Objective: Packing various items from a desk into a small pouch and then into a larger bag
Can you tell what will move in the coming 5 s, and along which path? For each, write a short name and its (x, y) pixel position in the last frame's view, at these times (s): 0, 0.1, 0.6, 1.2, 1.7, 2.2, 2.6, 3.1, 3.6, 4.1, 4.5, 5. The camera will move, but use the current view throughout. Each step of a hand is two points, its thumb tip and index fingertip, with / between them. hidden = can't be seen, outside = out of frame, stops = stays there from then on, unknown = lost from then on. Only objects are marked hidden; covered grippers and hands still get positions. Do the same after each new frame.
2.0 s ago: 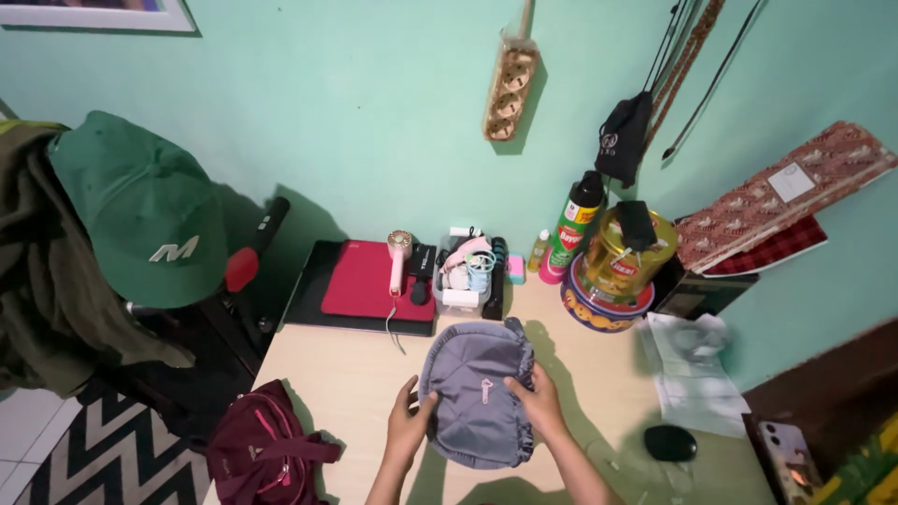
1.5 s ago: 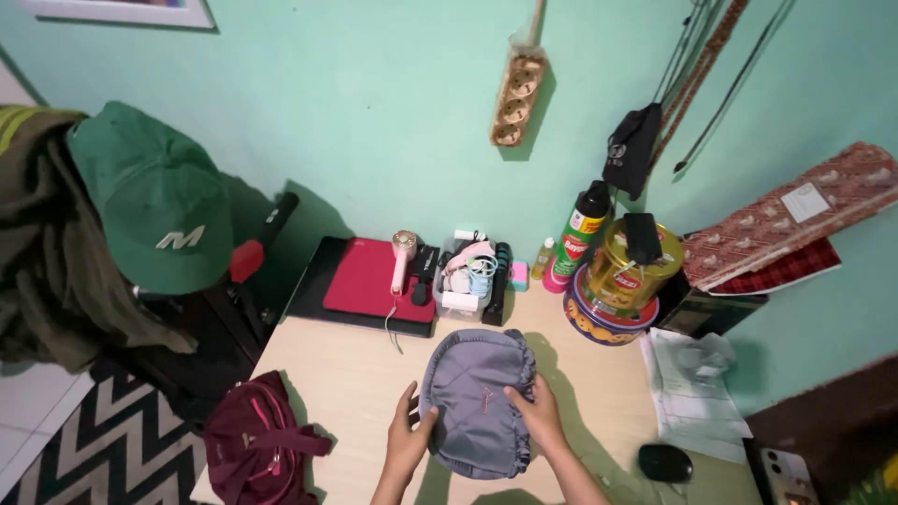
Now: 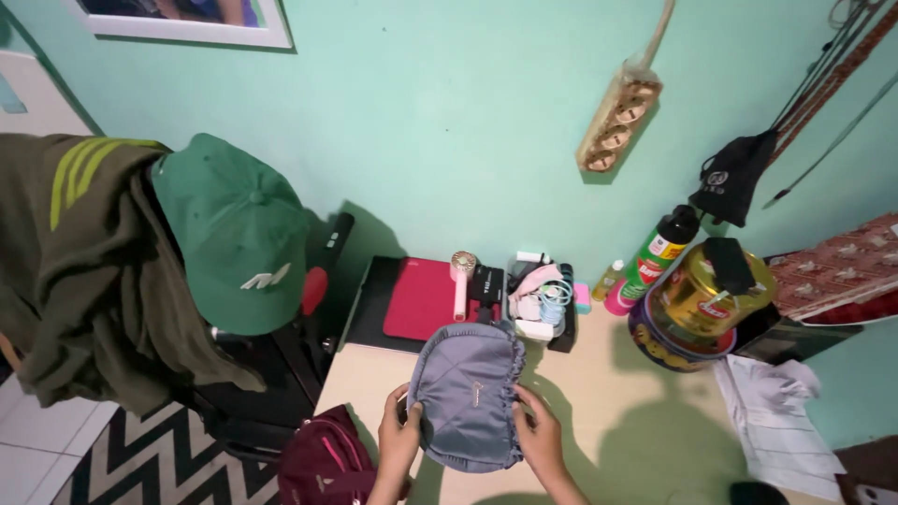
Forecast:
gray ruffled pouch: (467, 397) (459, 393) (435, 382) (431, 340) (426, 312) (421, 297) (418, 293) (414, 295) stops
left hand: (417, 406)/(411, 388) (408, 404)/(402, 384) (389, 389)/(377, 368) (396, 359)/(378, 333) (395, 332)/(383, 301) (388, 316)/(387, 282) (388, 312)/(385, 279) (387, 318)/(383, 283) (394, 314)/(387, 283) (403, 315)/(393, 291) (398, 341)/(393, 319) (376, 375)/(377, 351)
right hand: (514, 406)/(514, 385) (502, 402)/(503, 383) (468, 391)/(474, 369) (456, 346)/(463, 322) (445, 315)/(452, 293) (435, 300)/(444, 278) (428, 298)/(438, 276) (424, 305)/(433, 285) (424, 313)/(434, 293) (426, 318)/(433, 300) (423, 336)/(428, 317) (416, 366)/(419, 347)

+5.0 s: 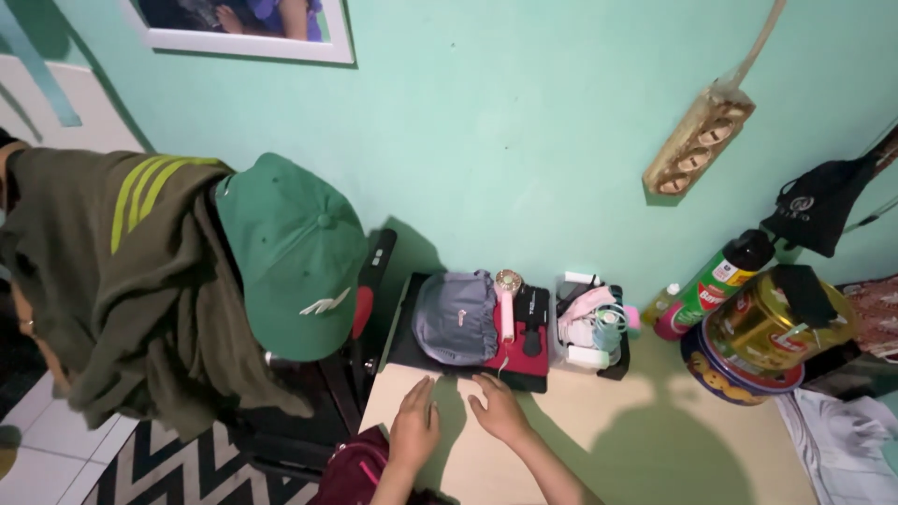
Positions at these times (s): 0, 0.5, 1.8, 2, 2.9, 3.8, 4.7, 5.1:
maroon zippered bag: (356, 470) (356, 470) (398, 483) (398, 483) (407, 476) (444, 427) (473, 405) (477, 391)
left hand: (431, 406)/(432, 379) (409, 443)/(408, 415) outside outside outside/(336, 495) (413, 467)/(394, 438) (444, 418)/(430, 392) (451, 393)/(437, 368)
right hand: (470, 395)/(472, 373) (456, 431)/(456, 409) outside/(390, 468) outside/(389, 463) outside/(409, 456) (461, 464)/(469, 413) (493, 418)/(508, 374) (498, 393)/(516, 351)

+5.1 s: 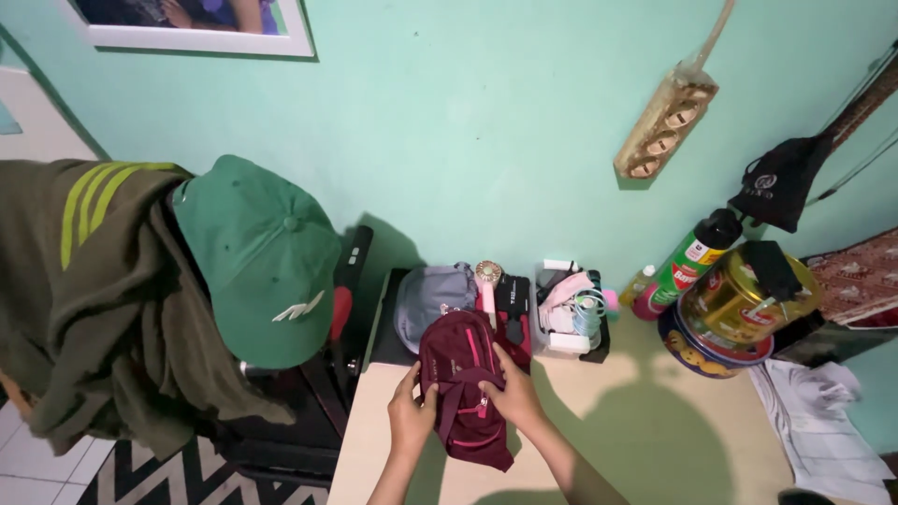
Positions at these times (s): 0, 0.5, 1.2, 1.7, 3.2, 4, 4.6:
maroon zippered bag: (463, 382) (460, 342) (450, 300) (449, 307) stops
left hand: (433, 387)/(418, 363) (433, 342)/(418, 320) (424, 300)/(412, 276) (423, 295)/(413, 277) (436, 307)/(420, 286) (431, 340)/(433, 316) (439, 378)/(439, 351)
right hand: (479, 384)/(495, 341) (475, 339)/(489, 301) (462, 296)/(477, 259) (456, 295)/(472, 266) (454, 298)/(468, 272) (459, 326)/(463, 309) (468, 367)/(469, 349)

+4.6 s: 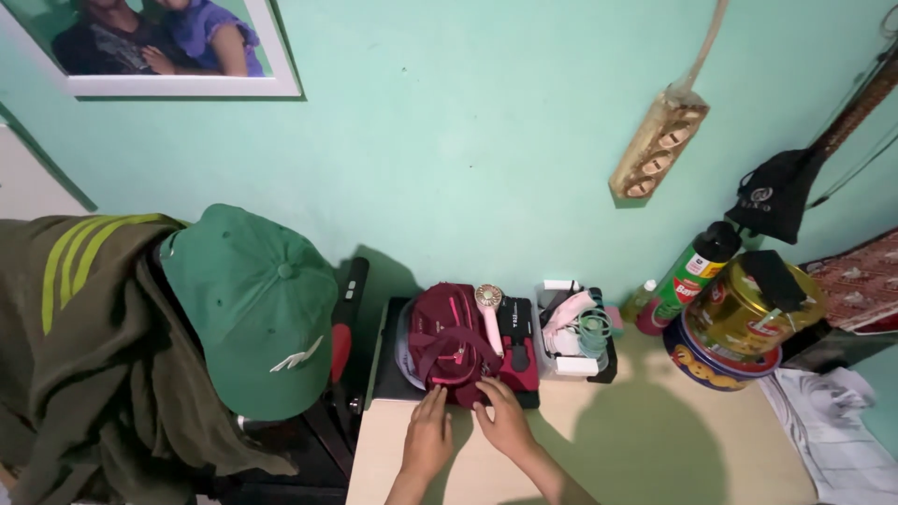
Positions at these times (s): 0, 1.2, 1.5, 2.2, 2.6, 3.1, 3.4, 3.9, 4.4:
left hand: (447, 416)/(445, 386) outside/(494, 474) outside/(524, 477) outside/(539, 486) (526, 504)/(514, 470) (513, 471)/(501, 439) (495, 458)/(493, 425) (491, 450)/(493, 414) (491, 446)/(491, 411)
right hand: (476, 401)/(476, 381) (553, 480)/(548, 459) (578, 487)/(572, 464) (593, 495)/(584, 470) (562, 477)/(554, 454) (531, 449)/(521, 428) (515, 440)/(502, 423) (509, 429)/(495, 418) (512, 417)/(500, 408)

